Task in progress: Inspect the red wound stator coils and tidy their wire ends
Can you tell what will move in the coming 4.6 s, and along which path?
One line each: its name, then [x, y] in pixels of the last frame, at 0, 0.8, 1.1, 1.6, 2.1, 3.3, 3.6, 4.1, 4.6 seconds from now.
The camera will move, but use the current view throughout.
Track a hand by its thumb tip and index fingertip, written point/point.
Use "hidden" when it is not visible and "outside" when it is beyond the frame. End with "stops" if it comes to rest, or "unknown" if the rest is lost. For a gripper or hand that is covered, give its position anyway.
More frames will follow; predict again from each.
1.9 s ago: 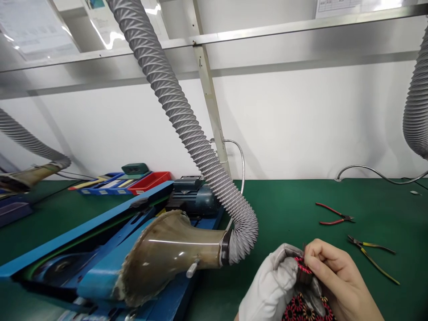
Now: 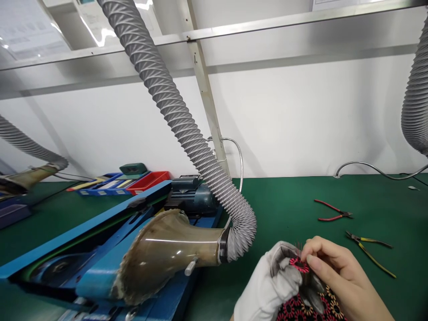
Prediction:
red wound stator coil: [300, 267] [298, 267] [299, 269] [299, 268] [285, 259] [305, 273] [304, 266] [305, 266] [301, 262]
left hand: [303, 264]/[301, 261] [293, 263]/[298, 254] [294, 262]/[299, 260] [304, 266]/[302, 262] [291, 275]/[293, 252] [325, 302]/[308, 270] [307, 264]/[301, 259] [304, 262]/[304, 257] [298, 262]/[301, 256]
right hand: [307, 251]/[303, 271] [302, 246]/[304, 268] [303, 250]/[305, 275] [302, 259]/[302, 269] [294, 257]/[307, 280] [304, 263]/[312, 285] [306, 260]/[310, 283] [313, 254]/[315, 279] [306, 253]/[308, 275]

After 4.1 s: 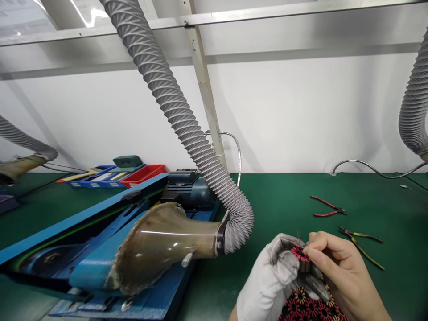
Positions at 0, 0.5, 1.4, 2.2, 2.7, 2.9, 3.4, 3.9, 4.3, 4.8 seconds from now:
red wound stator coil: [301, 258] [297, 254] [299, 255] [301, 259] [302, 264] [299, 260] [300, 264] [300, 261] [300, 261] [306, 270]
left hand: [301, 254]/[300, 249] [295, 254]/[298, 248] [295, 251]/[300, 242] [297, 255]/[300, 255] [323, 291]/[304, 245] [317, 279]/[304, 246] [302, 264]/[302, 254] [308, 263]/[305, 261] [300, 259]/[301, 260] [327, 279]/[304, 270]
right hand: [309, 246]/[311, 270] [303, 245]/[304, 266] [297, 244]/[299, 259] [306, 236]/[306, 258] [307, 255]/[312, 237] [304, 257]/[305, 274] [306, 251]/[295, 250] [308, 247]/[310, 271] [311, 235]/[310, 251] [303, 249]/[303, 273]

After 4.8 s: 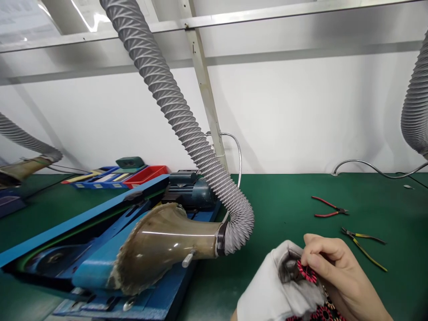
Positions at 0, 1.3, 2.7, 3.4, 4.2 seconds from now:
red wound stator coil: [306, 272] [299, 260] [299, 263] [289, 251] [304, 264]
left hand: [327, 282]/[304, 272] [298, 250]/[295, 251] [294, 252]/[298, 257] [281, 238]/[283, 244] [299, 252]/[303, 260]
right hand: [303, 251]/[303, 275] [306, 250]/[306, 275] [304, 249]/[305, 269] [299, 272]/[297, 292] [305, 247]/[307, 272]

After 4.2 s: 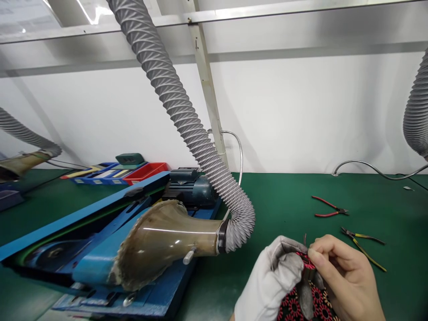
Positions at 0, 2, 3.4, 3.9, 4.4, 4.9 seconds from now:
red wound stator coil: [306, 263] [306, 269] [287, 270] [282, 268] stops
left hand: [302, 251]/[306, 259] [304, 251]/[307, 250] [297, 267]/[301, 270] [285, 265]/[294, 267] [279, 261]/[289, 270] [287, 267]/[292, 269]
right hand: [308, 246]/[310, 270] [306, 258]/[300, 275] [306, 246]/[316, 272] [305, 259]/[297, 265] [313, 248]/[312, 267] [305, 260]/[294, 264]

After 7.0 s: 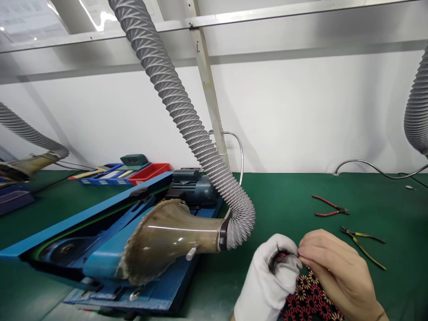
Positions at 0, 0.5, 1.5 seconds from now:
red wound stator coil: [280, 259] [279, 260] [282, 267]
left hand: [294, 264]/[294, 265] [283, 261]/[290, 264] [284, 264]/[292, 270]
right hand: [305, 255]/[297, 266] [303, 248]/[301, 256] [308, 244]/[314, 273]

